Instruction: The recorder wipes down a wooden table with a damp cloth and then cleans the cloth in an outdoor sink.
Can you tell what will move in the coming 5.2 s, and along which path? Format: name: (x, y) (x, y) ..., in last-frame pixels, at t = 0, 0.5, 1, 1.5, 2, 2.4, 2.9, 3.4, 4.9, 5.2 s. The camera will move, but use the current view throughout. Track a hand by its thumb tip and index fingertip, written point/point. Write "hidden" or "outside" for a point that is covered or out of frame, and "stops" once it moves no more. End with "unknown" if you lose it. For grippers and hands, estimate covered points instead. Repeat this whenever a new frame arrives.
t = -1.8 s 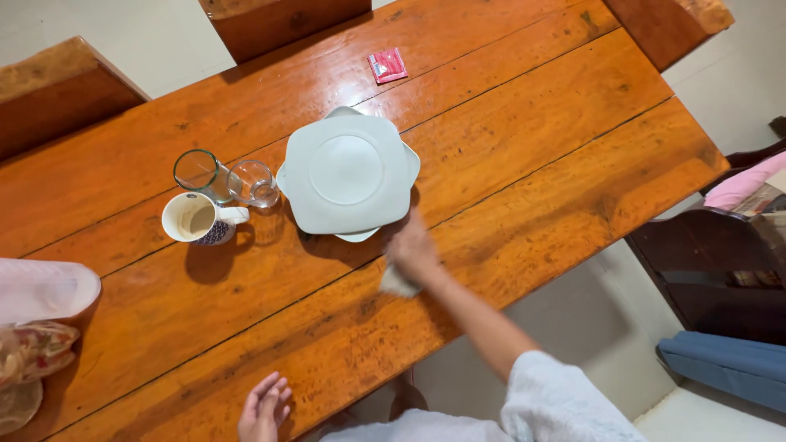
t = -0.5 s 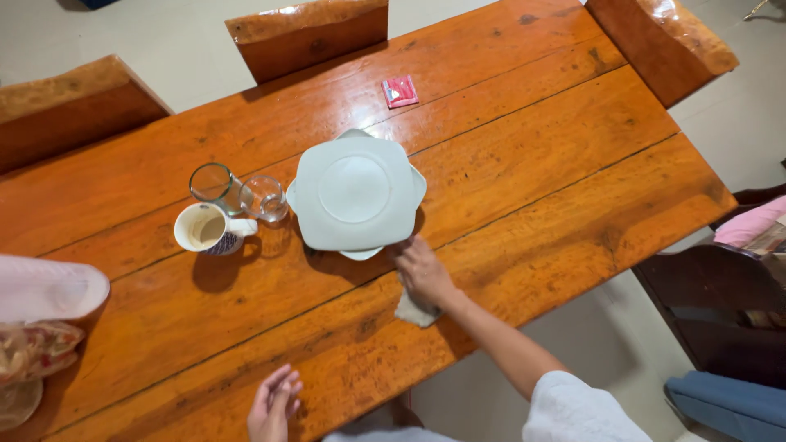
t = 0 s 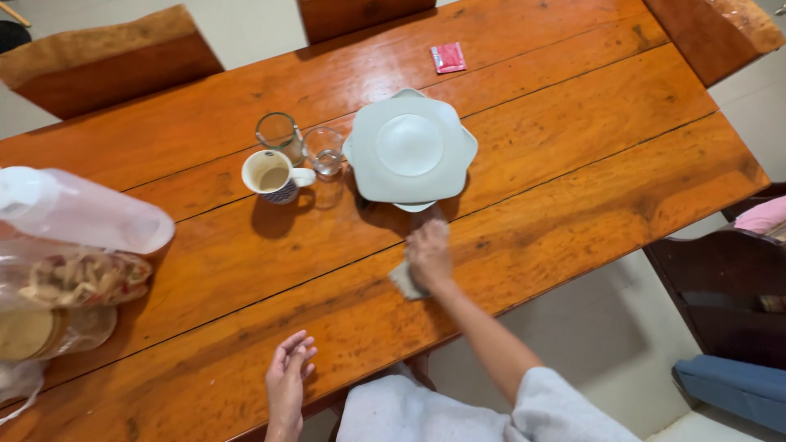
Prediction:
grey-beige cloth: (409, 277) (370, 296) (309, 280) (351, 284) (334, 276) (333, 274) (333, 274) (332, 258) (321, 173) (259, 187)
blue patterned white mug: (273, 177) (273, 177) (273, 177) (273, 177) (273, 177) (276, 178) (275, 179) (235, 218) (189, 368) (182, 375)
tall green-tinted drinking glass: (281, 136) (281, 136) (281, 136) (281, 136) (281, 136) (290, 135) (285, 135) (225, 163) (131, 333) (121, 343)
clear drinking glass: (324, 151) (324, 151) (324, 151) (324, 151) (324, 151) (333, 153) (324, 159) (267, 187) (184, 344) (177, 350)
left hand: (299, 346)/(303, 334) (233, 369)/(241, 356) (244, 360)/(249, 346) (293, 189)/(268, 150) (320, 152)/(301, 119) (323, 156)/(315, 133) (309, 146)/(312, 143) (249, 178)/(255, 165) (160, 350)/(156, 326) (151, 356)/(144, 331)
right hand: (409, 243)/(414, 236) (371, 265)/(370, 230) (306, 241)/(293, 215) (353, 260)/(345, 229) (334, 245)/(323, 219) (332, 240)/(322, 217) (333, 239)/(323, 214) (343, 217)/(343, 190) (325, 143)/(325, 114) (246, 159)/(223, 139)

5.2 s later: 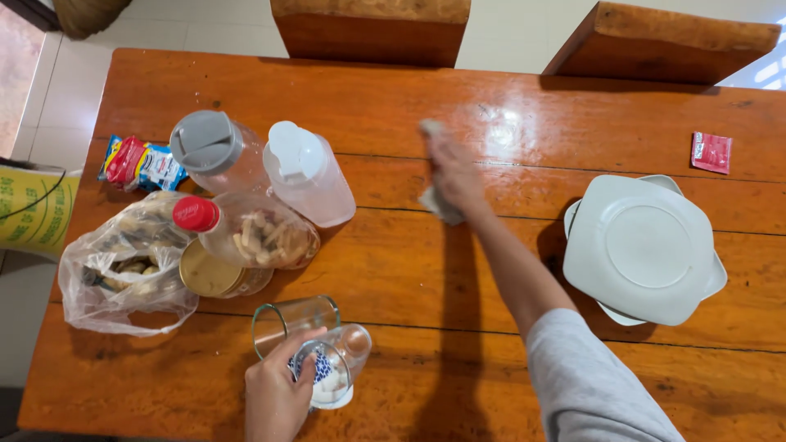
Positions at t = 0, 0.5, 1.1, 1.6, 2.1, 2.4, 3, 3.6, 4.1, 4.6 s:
grey-beige cloth: (441, 199) (436, 327) (405, 383) (508, 394) (403, 321) (335, 351) (290, 367) (401, 440) (389, 379) (198, 372)
blue patterned white mug: (321, 374) (356, 360) (419, 292) (441, 269) (448, 271) (446, 281) stops
tall green-tinted drinking glass: (292, 325) (328, 303) (433, 223) (482, 230) (489, 238) (480, 241) stops
clear drinking glass: (335, 356) (371, 339) (466, 272) (507, 278) (514, 284) (501, 291) stops
left hand: (315, 354)/(317, 324) (349, 342)/(355, 311) (454, 259)/(466, 238) (503, 263)/(503, 259) (501, 280)/(517, 257) (465, 340)/(485, 311) (208, 403)/(217, 388) (276, 422)/(287, 407) outside/(265, 435) outside/(118, 433)
right hand: (443, 166)/(432, 137) (417, 310)/(398, 290) (391, 355)/(384, 329) (525, 370)/(517, 338) (383, 368)/(404, 325) (333, 357)/(330, 314) (280, 345)/(253, 333) (417, 401)/(405, 373) (371, 396)/(388, 364) (193, 365)/(202, 342)

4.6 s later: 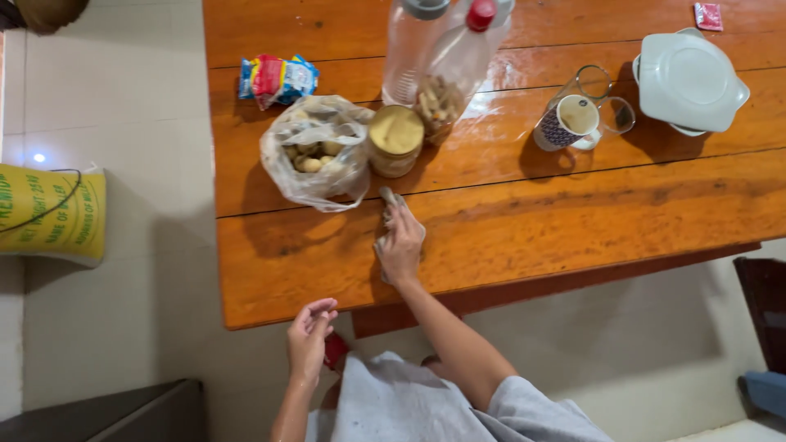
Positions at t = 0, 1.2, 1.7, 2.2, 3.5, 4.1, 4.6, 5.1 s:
grey-beige cloth: (395, 230) (372, 244) (416, 211) (332, 246) (337, 253) (283, 242) (246, 188) (258, 200)
left hand: (324, 311)/(330, 303) (316, 297)/(323, 287) (228, 282)/(238, 273) (199, 265)/(210, 258) (219, 263)/(234, 264) (224, 231)/(234, 254) (237, 226)/(240, 249) (239, 226)/(240, 247)
right hand: (390, 225)/(393, 204) (377, 223)/(362, 209) (418, 230)/(423, 211) (347, 244)/(342, 226) (318, 271)/(335, 252) (275, 265)/(280, 243) (245, 212)/(249, 193) (254, 226)/(258, 198)

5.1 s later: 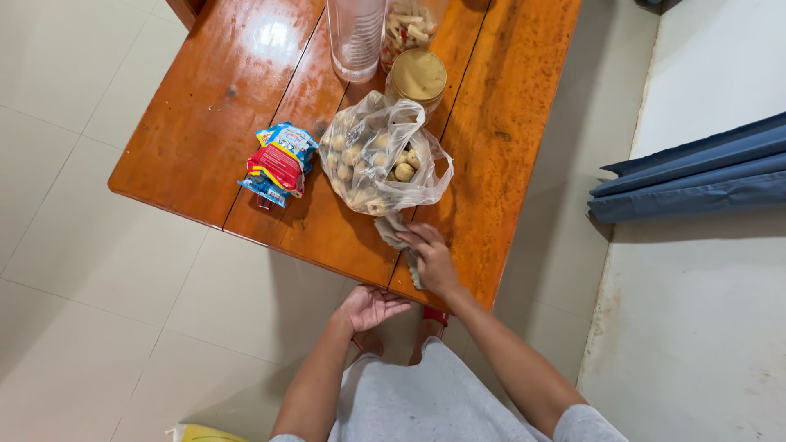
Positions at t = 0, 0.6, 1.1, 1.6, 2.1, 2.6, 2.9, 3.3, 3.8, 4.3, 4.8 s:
grey-beige cloth: (397, 236) (389, 253) (361, 288) (360, 265) (362, 260) (356, 230) (303, 232) (236, 142) (238, 33) (137, 113) (130, 175)
left hand: (383, 278)/(404, 284) (381, 281)/(401, 287) (379, 279)/(391, 283) (378, 279)/(393, 282) (383, 288)/(399, 289) (341, 267)/(356, 261) (308, 258)/(322, 255) (248, 241)/(264, 238) (180, 216)/(202, 212) (170, 214)/(190, 211) (178, 205)/(202, 212)
right hand: (417, 252)/(399, 233) (412, 268)/(391, 253) (390, 300)/(370, 289) (389, 288)/(366, 272) (386, 281)/(371, 266) (368, 242)/(357, 216) (324, 251)/(307, 233) (251, 121)/(232, 100) (252, 53)/(239, 30) (167, 122)/(138, 113) (160, 175)/(130, 172)

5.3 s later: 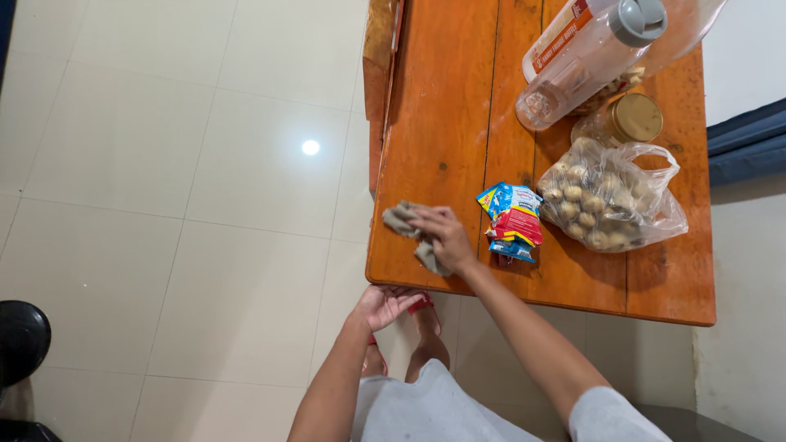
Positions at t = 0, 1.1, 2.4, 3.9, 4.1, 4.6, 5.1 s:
grey-beige cloth: (410, 230) (409, 243) (425, 279) (280, 423) (259, 439) (269, 346) (342, 277)
left hand: (394, 278)/(412, 277) (396, 270)/(415, 270) (382, 298)/(406, 296) (276, 423)/(277, 399) (258, 435)/(261, 408) (252, 370)/(264, 342) (319, 285)/(331, 277)
right hand: (434, 233)/(411, 220) (433, 250)/(410, 231) (436, 275)/(425, 256) outside outside outside (503, 280)/(495, 250)

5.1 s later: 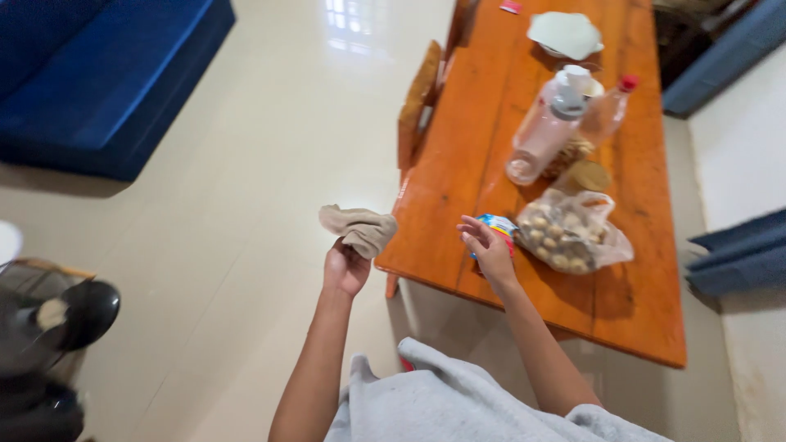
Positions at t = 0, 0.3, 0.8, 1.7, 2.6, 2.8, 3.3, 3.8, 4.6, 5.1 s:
grey-beige cloth: (361, 230) (382, 222) (381, 220) (361, 198) (373, 199) (378, 200) (395, 206) (391, 210) (448, 216) (596, 296)
bundle of red and blue sachets: (496, 233) (496, 233) (485, 228) (436, 215) (441, 203) (441, 203) (441, 203) (441, 203) (441, 203) hidden
blue and white milk powder sachet: hidden hidden hidden (486, 223) (497, 191) (508, 188) (507, 195) (499, 193) (590, 273) outside
left hand: (345, 233)/(354, 226) (367, 227)/(378, 221) (371, 227)/(378, 219) (349, 204)/(353, 203) (359, 200)/(367, 198) (367, 202)/(373, 200) (384, 212)/(392, 208) (378, 213)/(384, 211) (437, 205)/(451, 207) (585, 282)/(598, 290)
right hand: (465, 235)/(463, 218) (497, 242)/(511, 230) (473, 248)/(492, 209) (426, 254)/(438, 208) (497, 198)/(504, 189) (510, 194)/(521, 186) (509, 197)/(517, 190) (499, 197)/(504, 187) (592, 277)/(606, 280) outside

